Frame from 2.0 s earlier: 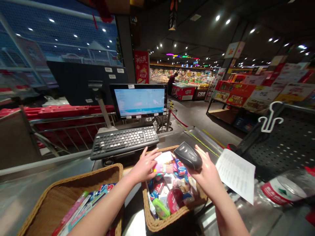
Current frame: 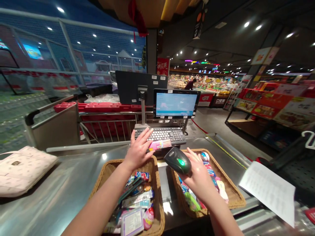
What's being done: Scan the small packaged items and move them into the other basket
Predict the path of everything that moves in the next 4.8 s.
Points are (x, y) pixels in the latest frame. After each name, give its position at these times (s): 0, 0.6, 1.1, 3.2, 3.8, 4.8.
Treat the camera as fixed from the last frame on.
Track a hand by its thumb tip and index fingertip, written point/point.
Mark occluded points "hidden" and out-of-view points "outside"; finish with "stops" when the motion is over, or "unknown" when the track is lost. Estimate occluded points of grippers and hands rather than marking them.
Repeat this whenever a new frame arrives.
black handheld barcode scanner: (178, 161) (168, 163) (157, 167) (238, 160) (240, 158) (229, 158)
slim pink candy pack with yellow tip: (160, 144) (146, 153) (132, 172) (140, 176) stops
blue and red candy stick: hidden hidden hidden hidden (205, 162) (199, 155)
left hand: (154, 150)/(154, 145) (140, 157)/(140, 154) (127, 177)/(126, 175) (218, 181)/(216, 163) (199, 162)/(200, 162) (193, 156)/(196, 154)
right hand: (182, 172)/(176, 159) (172, 174)/(166, 164) (159, 177)/(155, 170) (237, 168)/(234, 157) (240, 165)/(235, 156) (230, 167)/(226, 156)

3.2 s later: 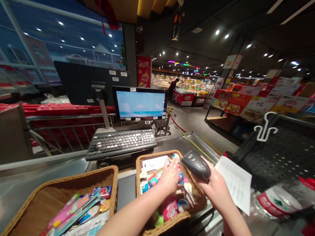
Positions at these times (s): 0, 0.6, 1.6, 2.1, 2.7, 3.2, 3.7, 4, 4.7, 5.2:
black handheld barcode scanner: (196, 165) (199, 162) (190, 162) (158, 169) (124, 164) (115, 172) (109, 179) (107, 180) (101, 186) (104, 192)
blue and red candy stick: hidden (173, 166) (164, 161) (132, 152) (103, 156) (94, 159) (84, 166) (80, 173) (88, 193) (96, 207)
left hand: (183, 187)/(183, 167) (167, 168)/(169, 167) (157, 163)/(161, 160) (123, 156)/(127, 151) (90, 163)/(96, 156) (82, 165)/(87, 159) (70, 174)/(77, 168) (65, 184)/(73, 176) (74, 202)/(82, 194) (84, 213)/(94, 205)
right hand: (194, 174)/(193, 161) (198, 170)/(196, 159) (190, 172)/(187, 161) (157, 178)/(155, 164) (123, 176)/(122, 164) (116, 185)/(113, 173) (108, 192)/(107, 179) (105, 195)/(104, 183) (100, 201)/(100, 190) (104, 206)/(102, 196)

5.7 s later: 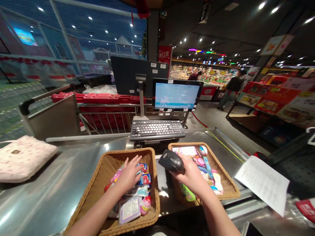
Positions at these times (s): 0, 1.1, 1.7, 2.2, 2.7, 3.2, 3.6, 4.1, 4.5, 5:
black handheld barcode scanner: (171, 161) (213, 146) (215, 142) (215, 144) (215, 145) (208, 146) (192, 150) (170, 154) (166, 154) (161, 156)
flat pink and purple printed packet: (185, 151) (185, 151) (191, 152) (188, 153) (190, 152) (181, 139) (160, 136) (139, 141) (134, 143) (125, 154)
left hand: (139, 173)/(144, 170) (183, 159)/(179, 152) (189, 162)/(185, 159) (189, 161)/(182, 153) (186, 158)/(184, 150) (174, 146)/(171, 140) (151, 145)/(148, 137) (128, 150)/(127, 142) (123, 154)/(120, 145) (115, 166)/(111, 159)
right hand: (174, 170)/(170, 160) (215, 154)/(210, 145) (216, 150)/(211, 141) (216, 151)/(212, 141) (217, 153)/(212, 144) (211, 155)/(207, 144) (195, 159)/(191, 147) (175, 163)/(168, 151) (170, 163)/(164, 151) (164, 166)/(159, 156)

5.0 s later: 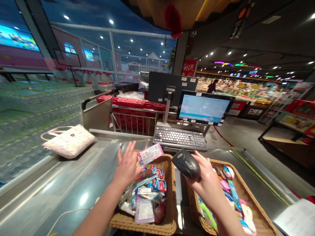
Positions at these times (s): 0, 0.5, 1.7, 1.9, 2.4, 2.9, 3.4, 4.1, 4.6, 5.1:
black handheld barcode scanner: (186, 164) (177, 166) (229, 176) (249, 181) (263, 180) (258, 173) (259, 172) (255, 172) (248, 173) (219, 164)
flat pink and purple printed packet: (150, 155) (138, 167) (128, 183) stops
slim green candy pack with teal cap: hidden hidden hidden hidden (212, 177) (211, 177) (213, 178) (213, 180) (212, 166) (189, 146)
left hand: (141, 163)/(139, 156) (134, 176)/(128, 168) (188, 179)/(183, 171) (210, 185)/(202, 178) (212, 182)/(208, 178) (213, 186)/(207, 179) (216, 187)/(210, 182) (214, 188)/(209, 179) (203, 167)/(206, 164) (181, 148)/(183, 143)
right hand: (189, 175)/(184, 164) (180, 176)/(175, 166) (227, 186)/(224, 171) (247, 191)/(246, 174) (261, 189)/(258, 174) (256, 182)/(253, 167) (257, 181)/(255, 167) (253, 180)/(251, 167) (245, 181)/(243, 167) (221, 172)/(216, 160)

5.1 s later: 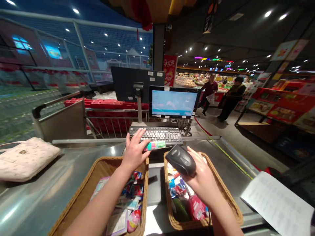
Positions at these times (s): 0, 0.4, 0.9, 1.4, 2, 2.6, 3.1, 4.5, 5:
black handheld barcode scanner: (181, 161) (160, 155) (146, 165) (135, 174) (132, 178) (128, 179) (128, 178) (214, 164) (216, 167)
slim green candy pack with teal cap: (156, 146) (143, 145) (132, 151) (121, 155) (110, 158) (105, 174) (108, 195) (112, 197) (112, 197)
left hand: (148, 149)/(150, 144) (135, 149)/(137, 144) (125, 153)/(127, 148) (113, 159)/(117, 153) (103, 162)/(105, 156) (101, 179)/(100, 175) (106, 200)/(107, 190) (192, 193)/(196, 193) (196, 198)/(199, 198)
right hand: (182, 169)/(178, 157) (162, 166)/(159, 154) (150, 178)/(145, 169) (138, 187)/(132, 176) (132, 193)/(130, 179) (128, 191)/(126, 182) (128, 191)/(126, 176) (211, 172)/(212, 161) (212, 174)/(214, 164)

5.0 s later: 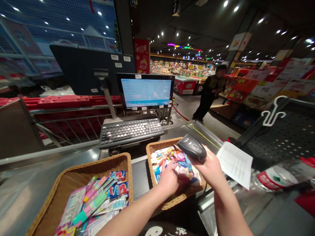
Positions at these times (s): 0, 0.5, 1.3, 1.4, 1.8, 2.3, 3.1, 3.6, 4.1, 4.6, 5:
black handheld barcode scanner: (192, 148) (187, 149) (150, 150) (145, 153) (135, 159) (132, 157) (115, 166) (113, 171) (137, 165) (186, 144) (199, 142)
round snack cup with red lid: (182, 182) (157, 152) (117, 142) (114, 142) (108, 142) (99, 148) (99, 189) (104, 221) (109, 210) stops
left hand: (179, 179)/(182, 177) (150, 152)/(150, 154) (107, 145)/(109, 147) (104, 144)/(107, 147) (98, 145)/(101, 147) (91, 151)/(93, 153) (93, 187)/(93, 192) (101, 209)/(105, 209) (102, 189)/(105, 179) (159, 175)/(163, 161) (185, 173)/(185, 171)
right hand: (189, 156)/(190, 146) (184, 158)/(185, 146) (152, 159)/(148, 149) (149, 163)/(143, 151) (142, 168)/(133, 157) (138, 168)/(130, 157) (120, 176)/(116, 169) (116, 182)/(113, 174) (140, 175)/(135, 164) (185, 154)/(185, 144) (200, 151)/(198, 142)

